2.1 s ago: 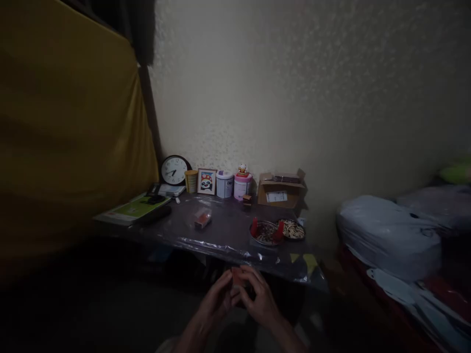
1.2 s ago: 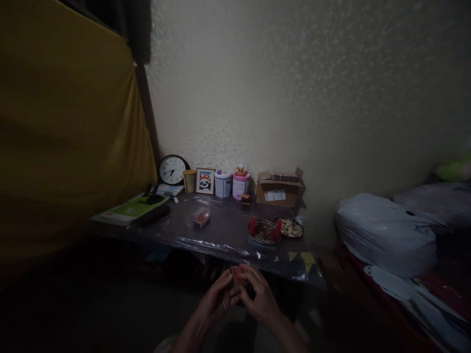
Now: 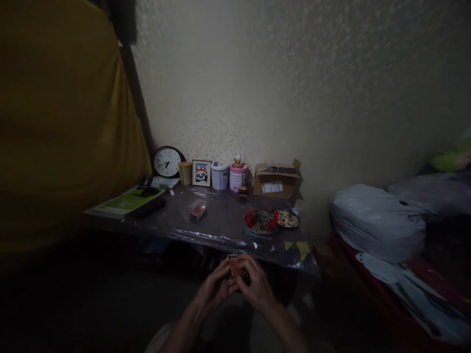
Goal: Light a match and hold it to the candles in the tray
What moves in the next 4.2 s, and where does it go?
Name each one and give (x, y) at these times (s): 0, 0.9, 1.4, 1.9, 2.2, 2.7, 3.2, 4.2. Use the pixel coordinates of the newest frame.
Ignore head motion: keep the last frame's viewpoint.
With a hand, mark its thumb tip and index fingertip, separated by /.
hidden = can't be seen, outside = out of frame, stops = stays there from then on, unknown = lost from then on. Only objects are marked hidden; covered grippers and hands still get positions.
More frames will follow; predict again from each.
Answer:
small orange-brown matchbox: (235, 266) (234, 281) (234, 283) (234, 284) (234, 284) (235, 284) (235, 284) (235, 292)
left hand: (230, 268)/(235, 259) (231, 273)/(239, 272) (232, 274)/(242, 272) (232, 275)/(243, 272) (232, 275)/(243, 273) (233, 277)/(242, 275) (232, 276)/(241, 276) (234, 282)/(244, 281)
right hand: (241, 274)/(235, 269) (243, 271)/(239, 273) (244, 274)/(242, 277) (245, 275)/(243, 279) (244, 276)/(243, 280) (245, 277)/(243, 281) (245, 279)/(242, 281) (248, 285)/(245, 287)

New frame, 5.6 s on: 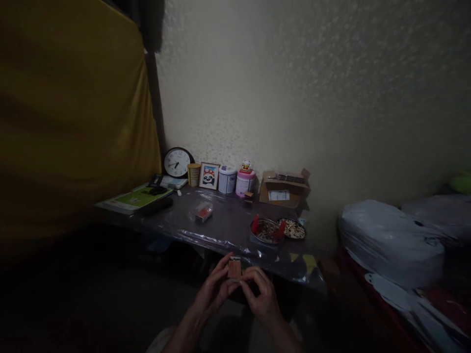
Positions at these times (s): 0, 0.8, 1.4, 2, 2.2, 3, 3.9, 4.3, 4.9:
small orange-brown matchbox: (235, 269) (237, 271) (241, 273) (246, 273) (246, 274) (248, 269) (248, 274) (247, 277) (246, 271)
wooden matchstick: hidden hidden hidden (257, 266) (259, 266) (256, 265) (252, 268) (251, 270) (267, 262)
left hand: (227, 269)/(232, 254) (230, 267)/(234, 261) (234, 274)/(236, 263) (236, 276)/(239, 269) (236, 277)/(239, 270) (239, 272)/(242, 268) (241, 275)/(241, 269) (241, 279)/(241, 272) (241, 271)/(242, 267)
right hand: (244, 281)/(242, 284) (246, 279)/(245, 283) (249, 273)/(251, 272) (265, 262)/(263, 264) (266, 262)/(265, 264) (263, 264)/(260, 264) (259, 271)/(254, 272) (259, 276)/(254, 274) (272, 276)/(267, 271)

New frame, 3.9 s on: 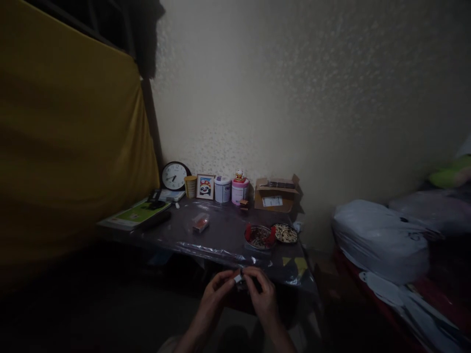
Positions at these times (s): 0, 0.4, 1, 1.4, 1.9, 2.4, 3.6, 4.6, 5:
small orange-brown matchbox: (238, 279) (238, 282) (236, 276) (229, 275) (208, 287) (208, 290) stops
wooden matchstick: (242, 274) (241, 275) (253, 266) (262, 259) (270, 247) (264, 237) (253, 224) stops
left hand: (232, 281)/(233, 275) (232, 285)/(232, 278) (231, 277)/(233, 273) (224, 276)/(227, 273) (204, 288)/(208, 286) stops
right hand: (248, 276)/(244, 277) (248, 280)/(244, 278) (258, 279)/(253, 275) (268, 262)/(265, 262) (277, 252)/(276, 251) (268, 239)/(269, 240) (256, 225)/(256, 227) stops

